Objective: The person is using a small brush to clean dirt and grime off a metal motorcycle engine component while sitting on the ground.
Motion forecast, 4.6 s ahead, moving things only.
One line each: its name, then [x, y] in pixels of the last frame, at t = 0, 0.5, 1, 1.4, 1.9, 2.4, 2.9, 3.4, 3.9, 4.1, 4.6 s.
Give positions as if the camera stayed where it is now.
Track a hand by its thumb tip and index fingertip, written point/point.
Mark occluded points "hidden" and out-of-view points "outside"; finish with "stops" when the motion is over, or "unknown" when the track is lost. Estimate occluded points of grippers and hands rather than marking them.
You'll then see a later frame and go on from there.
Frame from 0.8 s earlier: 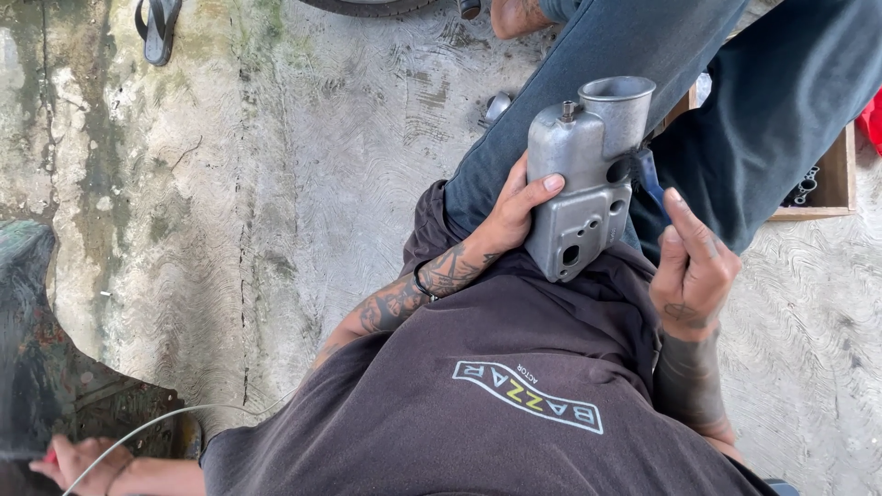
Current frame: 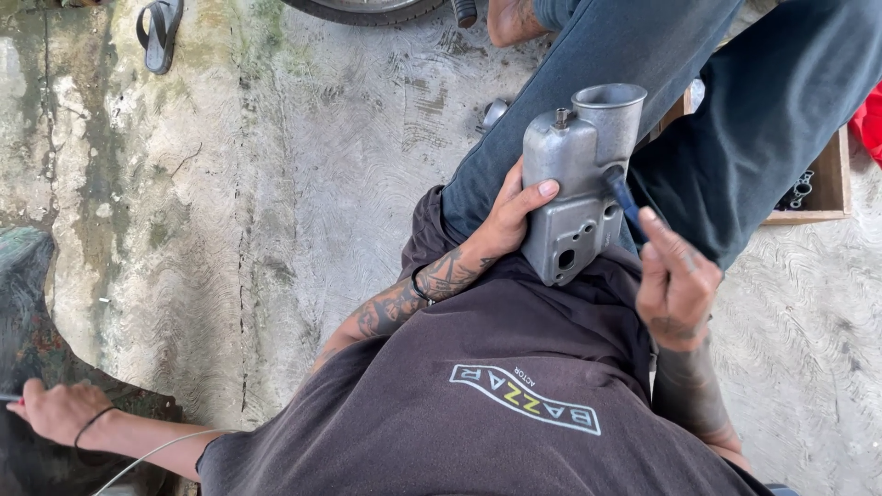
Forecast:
silver metal engine component: [577, 183] [578, 183] [578, 183] [573, 185] [574, 186] [572, 171] [567, 165] [562, 163] [562, 159] [564, 160] [558, 155]
small blue-handled brush: [627, 203] [643, 187] [645, 187] [634, 193] [632, 187] [637, 167] [623, 164] [618, 165] [618, 164] [614, 167] [615, 159]
left hand: [553, 182]/[568, 149] [553, 184]/[568, 148] [560, 183]/[563, 169] [561, 182]/[562, 170] [563, 185]/[565, 168] [568, 166]/[568, 153] [565, 159]/[565, 149] [560, 153]/[557, 145] [564, 149]/[561, 142] [567, 150]/[564, 138] [555, 146]/[557, 129]
right hand: [657, 242]/[659, 209] [661, 237]/[662, 206] [660, 241]/[651, 210] [660, 238]/[651, 205] [659, 234]/[648, 199] [656, 214]/[647, 180] [643, 206]/[640, 169] [631, 207]/[633, 169] [633, 202]/[633, 164] stops

